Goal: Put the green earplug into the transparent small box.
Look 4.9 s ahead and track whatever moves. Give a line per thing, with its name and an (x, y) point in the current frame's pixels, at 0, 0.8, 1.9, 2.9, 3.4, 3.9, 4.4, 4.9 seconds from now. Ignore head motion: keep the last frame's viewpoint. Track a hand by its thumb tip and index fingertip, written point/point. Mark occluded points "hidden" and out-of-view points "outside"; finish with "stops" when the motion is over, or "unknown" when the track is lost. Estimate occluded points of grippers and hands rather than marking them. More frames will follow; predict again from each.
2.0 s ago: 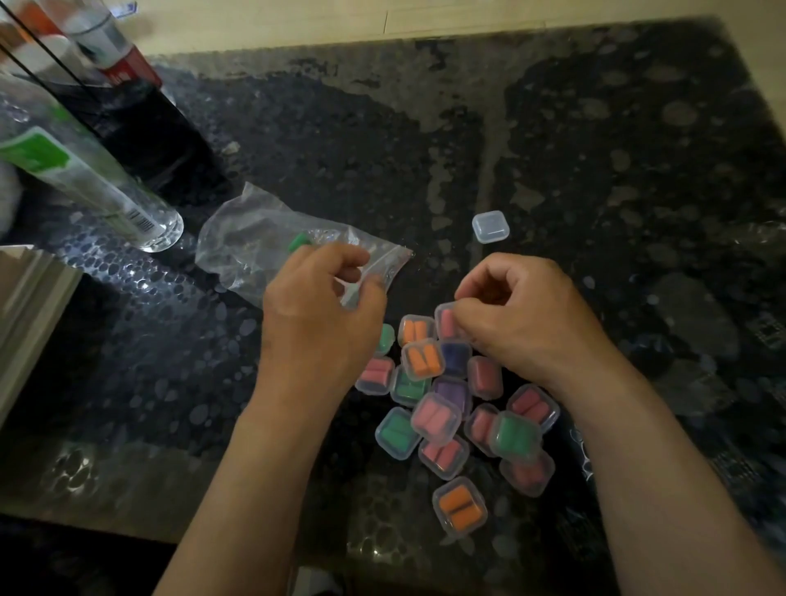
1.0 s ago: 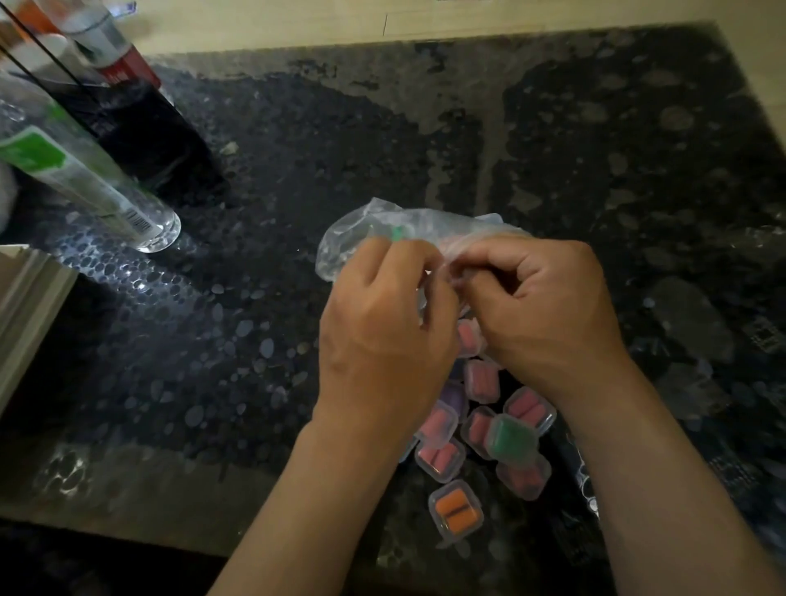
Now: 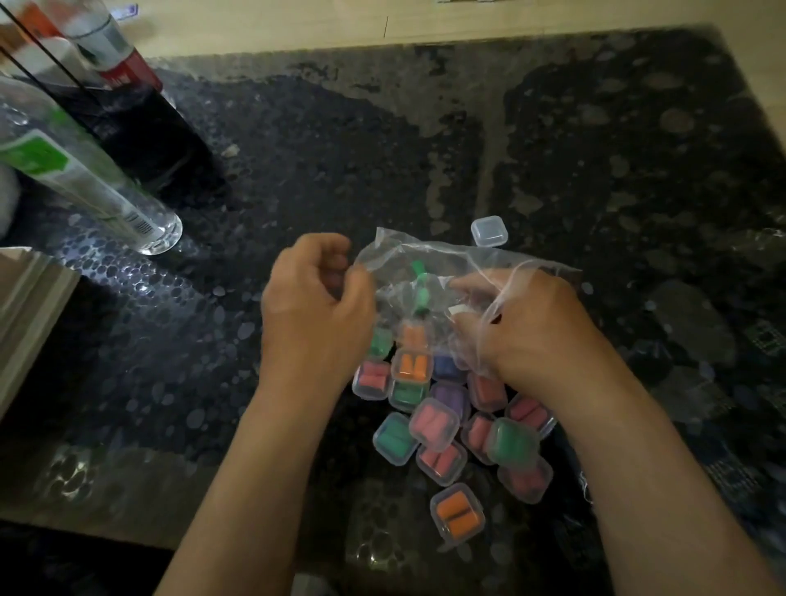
clear plastic zip bag: (448, 289) (432, 282) (447, 307) (391, 278) (331, 272) stops
green foam earplug: (419, 269) (394, 259) (441, 299) (440, 278) (464, 260) (459, 270) (549, 256) (648, 232)
green foam earplug: (422, 297) (412, 299) (445, 305) (434, 286) (450, 274) hidden hidden hidden
left hand: (356, 259)/(356, 243) (362, 262)/(381, 268) (402, 278)/(419, 270) (324, 257)/(334, 249) (276, 252)/(240, 210) (431, 264)/(448, 267) (501, 239)/(512, 231) (497, 242)/(496, 217)
right hand: (457, 309)/(451, 293) (416, 304)/(416, 258) (457, 301)/(446, 302) (444, 289)/(440, 277) (460, 272)/(470, 258) (456, 285)/(451, 263) (526, 263)/(532, 251) (612, 233)/(628, 224)

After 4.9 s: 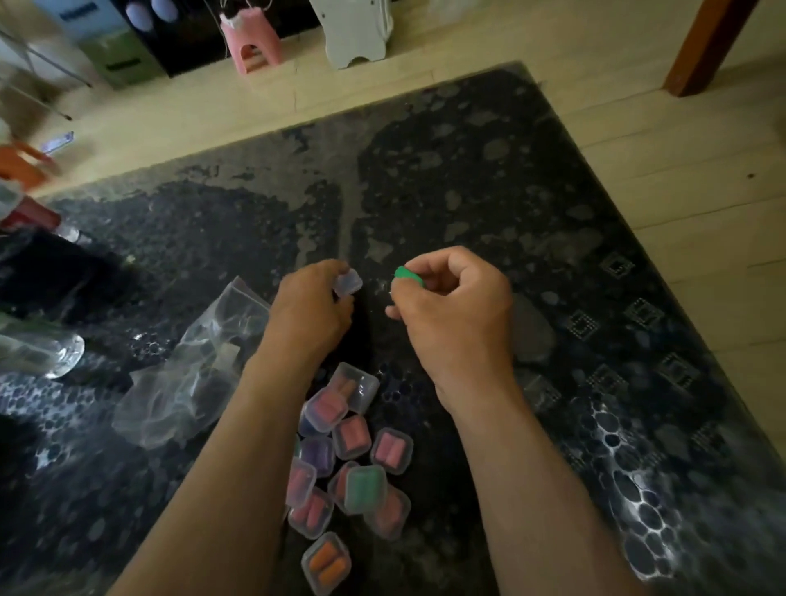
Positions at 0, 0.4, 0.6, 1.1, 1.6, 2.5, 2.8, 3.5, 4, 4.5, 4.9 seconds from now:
small transparent hinged box: (348, 283) (321, 307) (276, 348) (229, 376) (254, 362) (257, 374) (262, 376) (262, 381) (254, 380) (246, 375) (254, 377)
green foam earplug: (408, 275) (372, 298) (345, 334) hidden hidden (321, 360) (289, 347) (270, 373) (261, 376) stops
green foam earplug: hidden hidden (351, 347) hidden hidden (332, 376) (300, 352) (308, 370) (287, 366) (267, 362) (264, 357)
left hand: (349, 294)/(349, 270) (326, 329)/(320, 298) (282, 375)/(266, 339) (239, 390)/(206, 355) (249, 374)/(236, 366) (217, 383)/(234, 350) (242, 384)/(247, 362) (242, 387)/(248, 357) (279, 391)/(241, 362) (266, 381)/(233, 357) (269, 385)/(237, 357)
right hand: (398, 277)/(403, 269) (377, 293)/(368, 285) (350, 340)/(326, 329) (242, 368)/(250, 393) (253, 360)/(259, 384) (325, 361)/(296, 353) (259, 357)/(279, 342) (262, 384)/(267, 381) (271, 350)/(261, 361) (272, 377)/(266, 373) (270, 339)/(257, 351)

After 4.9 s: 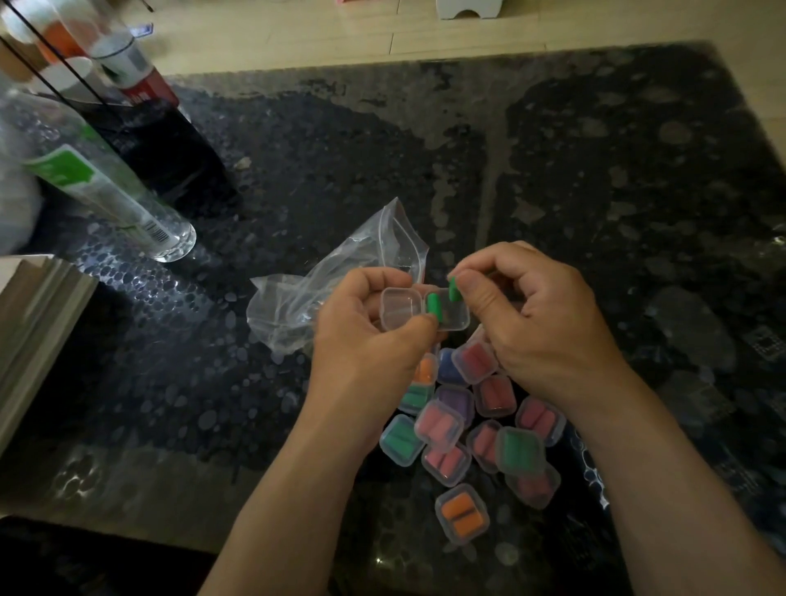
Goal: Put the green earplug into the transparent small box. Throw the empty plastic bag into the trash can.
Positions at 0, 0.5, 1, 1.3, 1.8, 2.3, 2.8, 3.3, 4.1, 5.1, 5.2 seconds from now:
clear plastic zip bag: (338, 274) (338, 274) (338, 274) (338, 274) (338, 274) (338, 274) (338, 274) (348, 269) (351, 281) (433, 220) (378, 211)
small transparent hinged box: (425, 308) (427, 307) (423, 302) (424, 302) (438, 304) (441, 303) (468, 293) (465, 319) stops
green foam earplug: (434, 307) (441, 305) (433, 298) (434, 298) (441, 300) (435, 302) (460, 291) (459, 317) stops
green foam earplug: (453, 290) (458, 311) (449, 294) (453, 296) (454, 307) (449, 304) (474, 294) (470, 322) stops
left hand: (438, 321)/(417, 283) (442, 320)/(421, 281) (441, 311)/(415, 276) (438, 312)/(418, 276) (437, 298)/(448, 256) (436, 303)/(421, 268) (397, 278)/(397, 258) (396, 335)/(366, 268) (325, 325)/(308, 300) (314, 231)/(212, 170) (239, 221)/(220, 207)
right hand: (459, 273)/(448, 282) (454, 275)/(473, 284) (447, 305)/(442, 279) (457, 296)/(448, 284) (463, 299)/(451, 289) (451, 296)/(448, 273) (475, 285)/(472, 279) (491, 296)/(485, 288) (488, 285)/(476, 283) (506, 234)/(531, 167) (490, 243)/(511, 156)

